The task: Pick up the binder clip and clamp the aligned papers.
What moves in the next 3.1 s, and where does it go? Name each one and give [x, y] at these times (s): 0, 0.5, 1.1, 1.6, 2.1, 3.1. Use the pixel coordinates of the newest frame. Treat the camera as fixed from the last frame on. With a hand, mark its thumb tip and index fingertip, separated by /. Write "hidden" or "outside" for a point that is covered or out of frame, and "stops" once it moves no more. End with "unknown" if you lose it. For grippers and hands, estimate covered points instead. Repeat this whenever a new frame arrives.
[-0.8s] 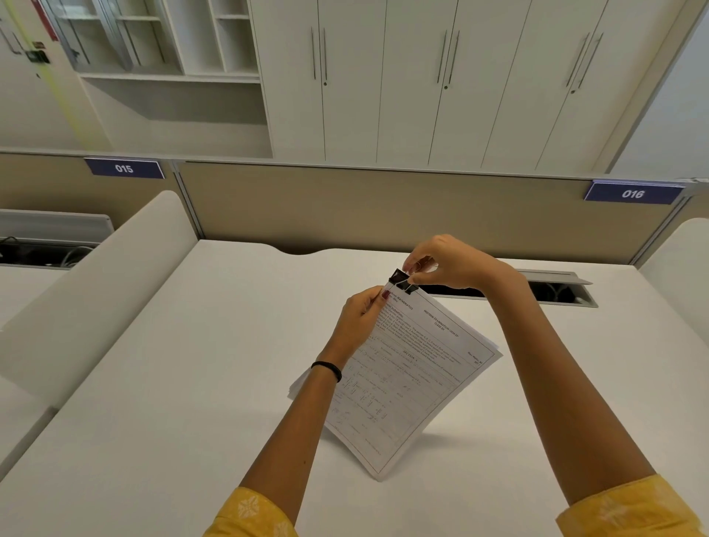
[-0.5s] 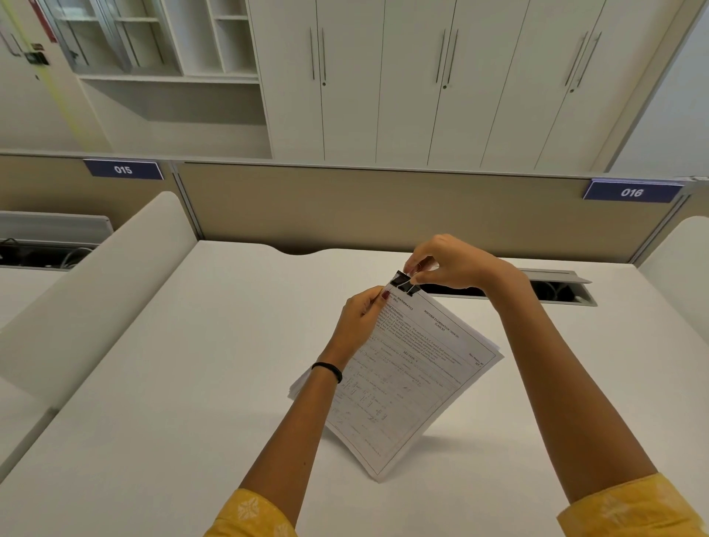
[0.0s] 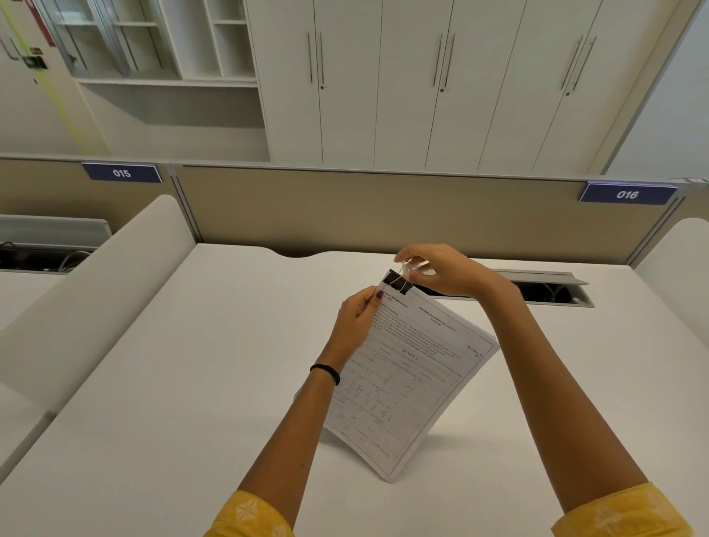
black binder clip: [398, 281] [362, 269] [341, 270] [324, 278] [332, 287] [333, 247]
stack of printed papers: [394, 374] [386, 356] [380, 355] [374, 351] [365, 338] [357, 290]
left hand: [383, 294]/[392, 301] [352, 284]/[364, 291] [333, 285]/[346, 294] [336, 319]/[333, 310] [321, 343]/[320, 338] [333, 306]/[326, 291]
right hand: [404, 271]/[394, 261] [457, 270]/[439, 279] [411, 362]/[407, 344] [407, 347]/[403, 339] [398, 328]/[403, 324] [376, 311]/[381, 302]

